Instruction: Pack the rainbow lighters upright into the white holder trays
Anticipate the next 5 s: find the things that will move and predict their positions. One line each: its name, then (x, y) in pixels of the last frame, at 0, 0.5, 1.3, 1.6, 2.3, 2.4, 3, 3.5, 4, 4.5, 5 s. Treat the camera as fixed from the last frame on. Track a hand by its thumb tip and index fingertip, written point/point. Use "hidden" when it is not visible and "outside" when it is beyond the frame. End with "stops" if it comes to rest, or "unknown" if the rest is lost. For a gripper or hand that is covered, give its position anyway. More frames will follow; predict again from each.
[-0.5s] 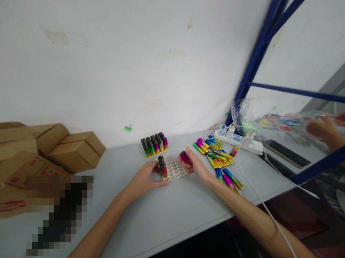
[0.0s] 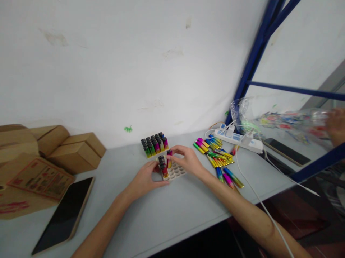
magenta and gold lighter: (169, 159) (168, 171) (165, 174) stops
magenta and gold lighter: (202, 145) (202, 145) (202, 145) (200, 143) (194, 143) (191, 143) (178, 150) (184, 151) (186, 152) (177, 151) (169, 161)
right hand: (166, 157)/(168, 154) (167, 172)/(169, 168) (170, 176)/(170, 172) (199, 149)/(197, 150) (192, 146)/(195, 150) (188, 144)/(189, 152) (173, 153)/(174, 155) (173, 149)/(185, 160) (177, 152)/(187, 161) (174, 152)/(171, 155) (169, 158)/(169, 160)

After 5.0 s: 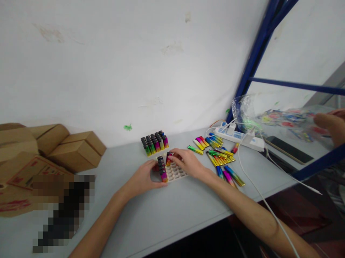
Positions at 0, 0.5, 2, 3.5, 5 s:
green and gold lighter: (195, 150) (195, 150) (186, 152) (169, 162) (167, 163)
right hand: (169, 157)/(169, 158) (167, 161)/(164, 159) (183, 148)/(186, 157) (168, 164)/(166, 161) (197, 145)/(195, 143)

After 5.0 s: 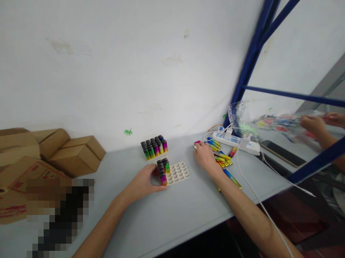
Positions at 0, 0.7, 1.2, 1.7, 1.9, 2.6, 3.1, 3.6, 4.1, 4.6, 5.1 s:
silver and gold lighter: (195, 147) (182, 150) (188, 154) (176, 160) (174, 168) (169, 171) stops
magenta and gold lighter: (198, 143) (198, 143) (198, 143) (198, 143) (198, 143) (198, 143) (194, 147) (191, 149) (178, 156) (182, 154) (185, 159)
right hand: (196, 150)/(193, 147) (179, 151)/(179, 155) (181, 155)/(190, 161) (174, 160)/(173, 163) (170, 167)/(169, 166) (166, 173)/(168, 168) (189, 151)/(189, 150) (194, 151)/(194, 151) (179, 161)/(177, 155) (180, 149)/(181, 159) (181, 153)/(185, 163)

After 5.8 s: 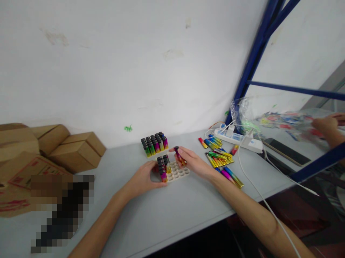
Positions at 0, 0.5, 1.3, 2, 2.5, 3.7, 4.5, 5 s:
magenta and gold lighter: (180, 156) (172, 167) (169, 170) stops
green and gold lighter: (215, 155) (215, 155) (215, 155) (214, 154) (185, 159) (186, 155) (172, 172) (170, 174)
right hand: (178, 149)/(172, 156) (169, 168)/(172, 165) (167, 176)/(172, 172) (210, 153)/(209, 152) (180, 151)/(179, 150) (183, 148)/(187, 159) (170, 172)/(170, 166) (170, 178)/(171, 173)

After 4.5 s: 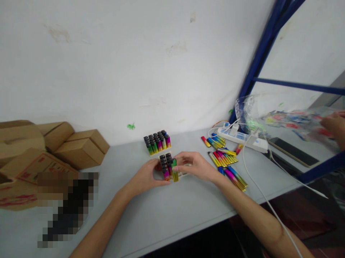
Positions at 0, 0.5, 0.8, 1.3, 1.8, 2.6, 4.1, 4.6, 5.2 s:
blue and gold lighter: (221, 171) (221, 171) (221, 173) (222, 177) (199, 171) (195, 161) (174, 158) stops
magenta and gold lighter: (231, 176) (231, 176) (231, 176) (231, 176) (231, 176) (231, 176) (231, 176) (233, 177) (211, 173)
right hand: (173, 170)/(172, 165) (173, 176)/(173, 171) (180, 173)/(181, 167) (218, 171)/(220, 167) (196, 173)/(197, 173) (191, 154)/(195, 168) (174, 163)/(170, 159) (221, 165)/(220, 165) (207, 174)/(207, 174)

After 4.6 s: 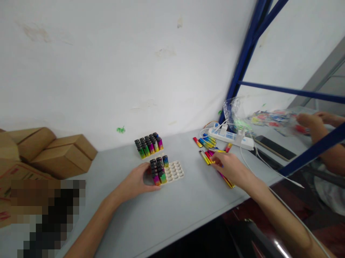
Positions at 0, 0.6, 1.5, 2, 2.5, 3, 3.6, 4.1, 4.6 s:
magenta and gold lighter: (223, 176) (202, 173) (181, 160) (175, 161) (169, 163) (166, 164) stops
right hand: (213, 165)/(211, 165) (199, 175)/(199, 174) (178, 154)/(182, 165) (174, 152)/(168, 160) (168, 163)/(167, 160) (167, 166)/(165, 165) (168, 166)/(166, 164) (195, 162)/(195, 161) (226, 169)/(221, 165)

